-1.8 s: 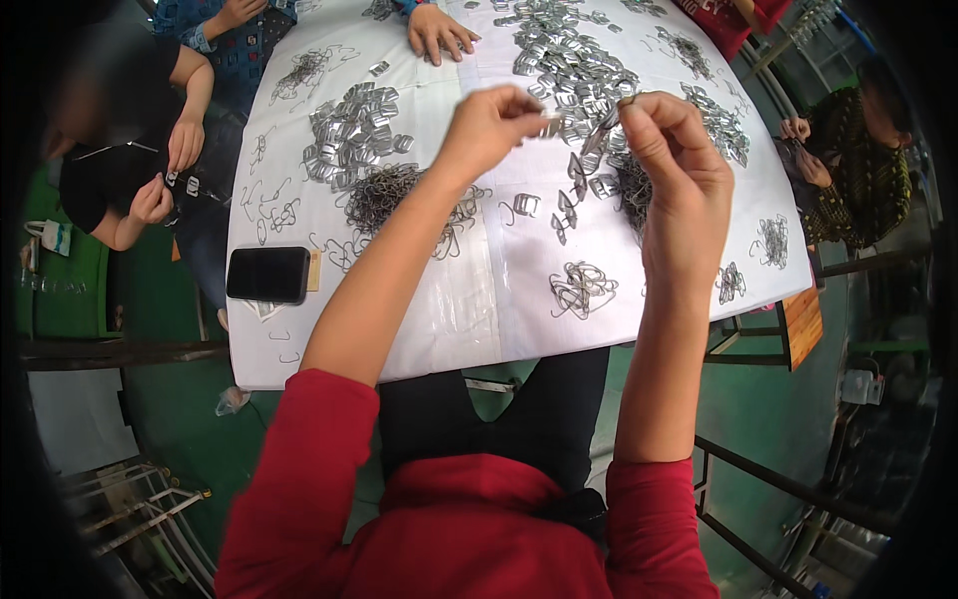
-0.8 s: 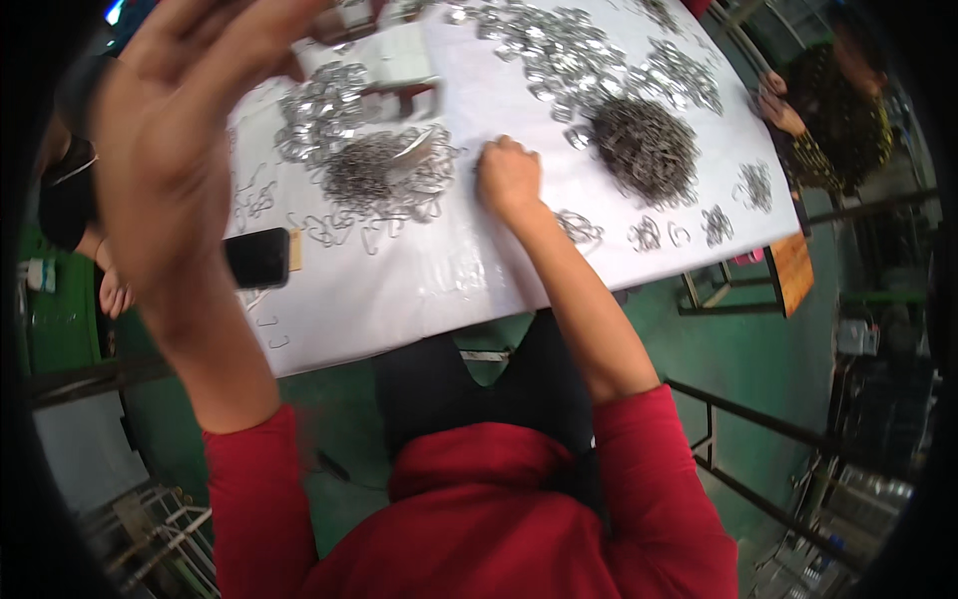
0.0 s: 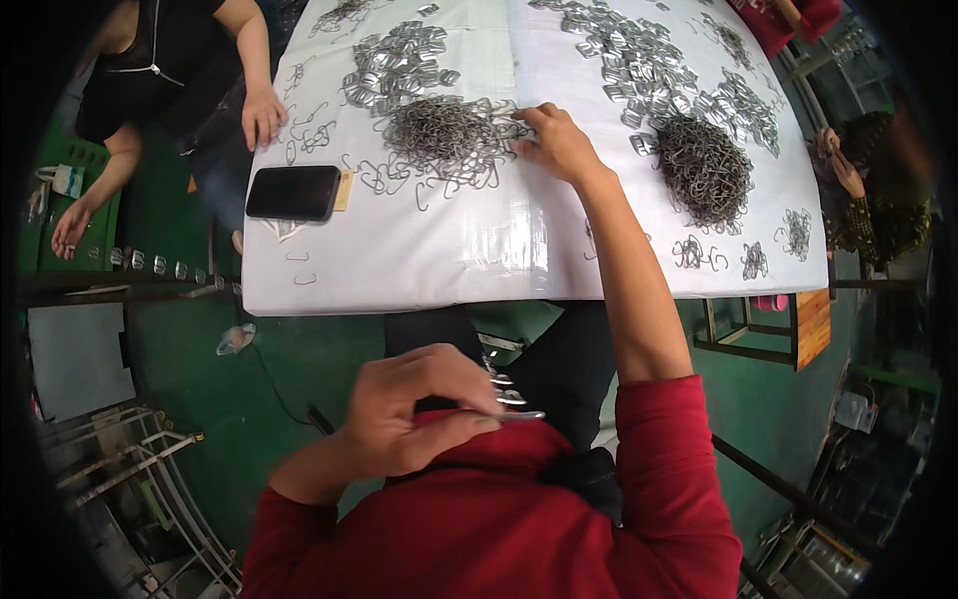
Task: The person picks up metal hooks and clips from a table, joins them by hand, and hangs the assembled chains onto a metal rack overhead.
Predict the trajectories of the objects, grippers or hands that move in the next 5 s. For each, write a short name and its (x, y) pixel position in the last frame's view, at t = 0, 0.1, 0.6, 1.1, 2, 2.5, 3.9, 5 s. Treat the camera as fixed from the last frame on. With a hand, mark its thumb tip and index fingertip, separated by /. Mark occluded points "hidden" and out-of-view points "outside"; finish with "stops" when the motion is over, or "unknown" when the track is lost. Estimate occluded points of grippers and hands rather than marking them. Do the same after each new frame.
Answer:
chain of metal clips and hooks: (503, 392) (514, 387) (508, 358) (520, 348) (534, 342) (546, 334) (534, 326) (522, 327)
silver metal clip: (516, 416) (524, 395) (527, 358) (536, 347) (544, 341) (551, 331) hidden hidden
curved wire hook: hidden hidden (513, 181) (539, 184) (566, 276) (558, 333) (545, 320) hidden
silver metal clip: hidden hidden (564, 148) (564, 148) (564, 148) (564, 148) (555, 303) (526, 324)
left hand: (487, 419)/(489, 405) (497, 400)/(499, 387) (513, 363)/(513, 352) (522, 351)/(521, 342) (529, 346)/(529, 336) (535, 338)/(537, 328) (536, 304)/(538, 292) (513, 331)/(514, 317)
right hand: (521, 137)/(521, 124) (512, 164)/(509, 146) (520, 177)/(530, 173) (553, 180)/(551, 186) (573, 277)/(577, 271) (555, 342)/(560, 333) (553, 330)/(567, 319) (548, 269)/(548, 268)

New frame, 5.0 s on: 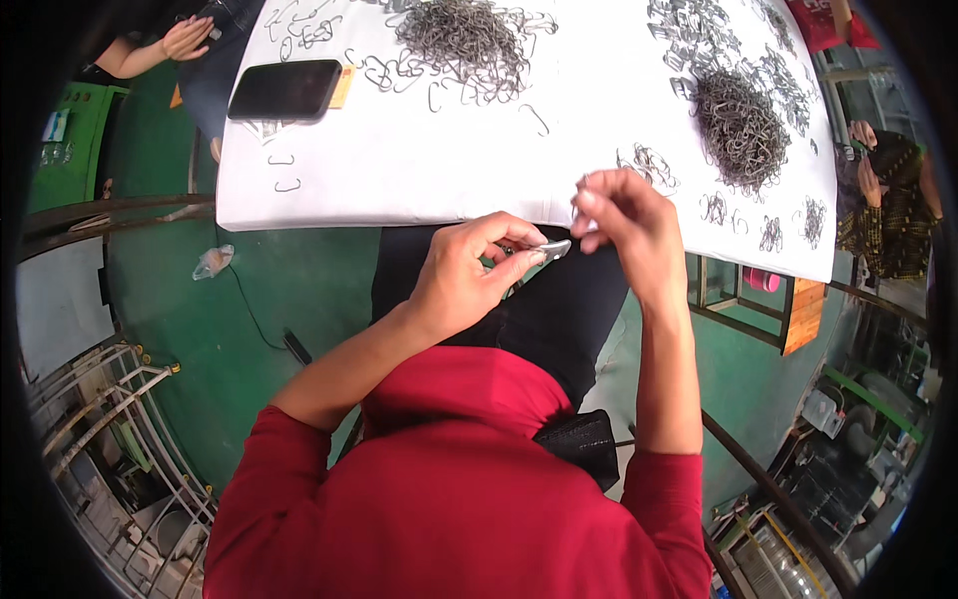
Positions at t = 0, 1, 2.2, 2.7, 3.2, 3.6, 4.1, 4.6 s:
chain of metal clips and hooks: (543, 253) (595, 242) (556, 235) (543, 256) (535, 257) (536, 256) (534, 242) (549, 251)
silver metal clip: hidden (688, 89) (679, 82) (556, 195) (554, 243) (541, 252) (534, 240) (554, 247)
curved wire hook: hidden hidden hidden hidden hidden hidden (430, 103) (570, 253)
left hand: (533, 256)/(536, 240) (720, 53)/(724, 50) (672, 95)/(674, 78) (535, 206)/(545, 181) (532, 240)/(565, 220) (528, 258)/(551, 242) (523, 253)/(542, 239) (538, 256)/(558, 231)
right hand: (585, 190)/(582, 190) (584, 279)/(593, 265) (559, 265)/(563, 254) (549, 262)/(547, 260) (543, 261)/(574, 248) (576, 212)/(578, 202) (436, 105)/(449, 101) (577, 257)/(577, 255)

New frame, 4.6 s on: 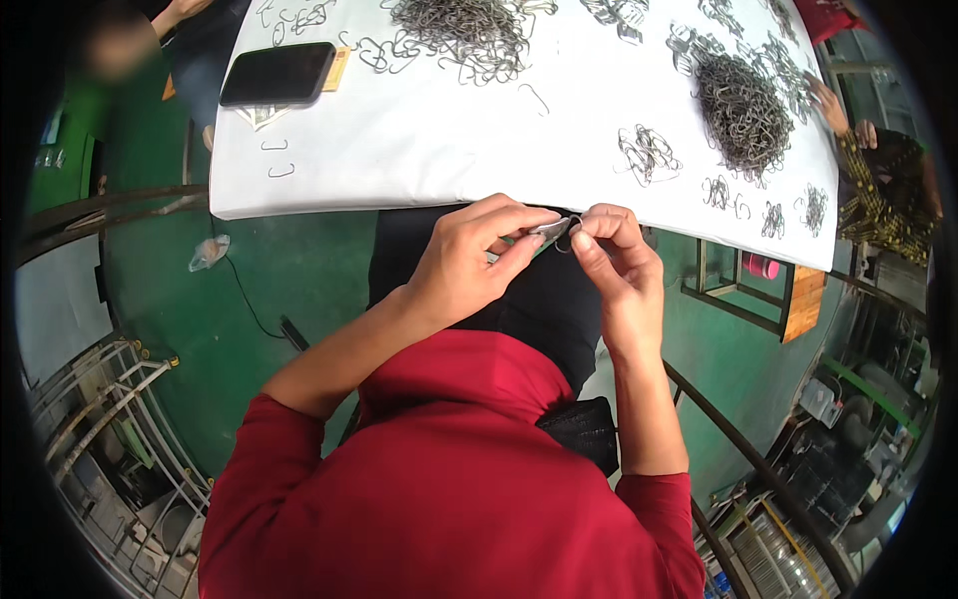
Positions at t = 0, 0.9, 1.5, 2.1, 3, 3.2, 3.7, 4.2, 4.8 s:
chain of metal clips and hooks: (546, 234) (572, 225) (559, 220) (540, 221) (549, 238) (561, 240) (576, 230) (583, 227) (551, 234)
curved wire hook: (567, 235) (572, 224) (575, 217) hidden hidden hidden hidden hidden hidden
silver metal clip: hidden hidden (589, 190) (559, 219) (557, 237) (568, 237) (590, 237) hidden hidden
curved wire hook: hidden hidden hidden hidden (571, 204) (585, 239) (604, 243) (583, 236) (560, 230)
silver metal clip: hidden hidden hidden hidden hidden hidden hidden (599, 44) (572, 212)
left hand: (535, 238)/(554, 212) (616, 37)/(618, 22) (574, 189)/(573, 185) (547, 232)/(542, 221) (531, 247)/(538, 238) (542, 249)/(547, 232) (587, 73)/(588, 66) (593, 43)/(585, 35) (547, 216)/(549, 205)
right hand: (575, 239)/(574, 237) (573, 241)/(579, 234) (581, 227)/(585, 225) (616, 191)/(621, 180) (580, 200)/(578, 198) (592, 245)/(592, 247) (598, 256)/(605, 248) (591, 247)/(599, 236) (559, 249)/(566, 237)

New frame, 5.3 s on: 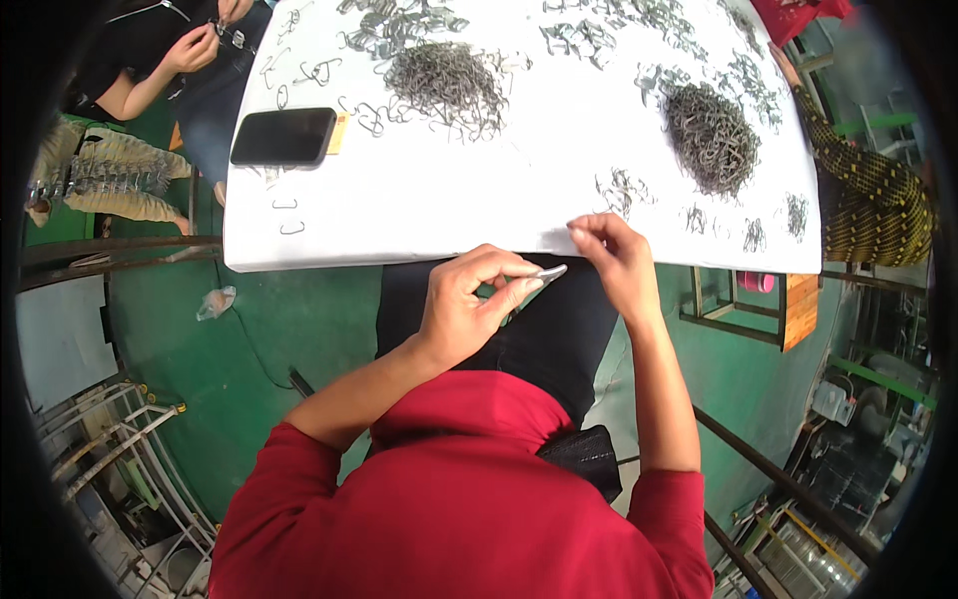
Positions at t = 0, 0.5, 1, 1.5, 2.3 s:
chain of metal clips and hooks: (542, 277) (544, 278) (567, 283) (611, 326) outside
silver metal clip: (551, 274) (553, 276) (571, 283) (615, 320) hidden
curved wire hook: (516, 153) (534, 157) (603, 234) (644, 330) hidden
left hand: (526, 283)/(532, 274) (533, 283)/(535, 273) (545, 285)/(554, 277) (591, 320)/(608, 311) (805, 469)/(825, 454)
right hand: (575, 234)/(576, 227) (542, 159)/(550, 154) (618, 256)/(610, 240) (644, 334)/(634, 323) unknown

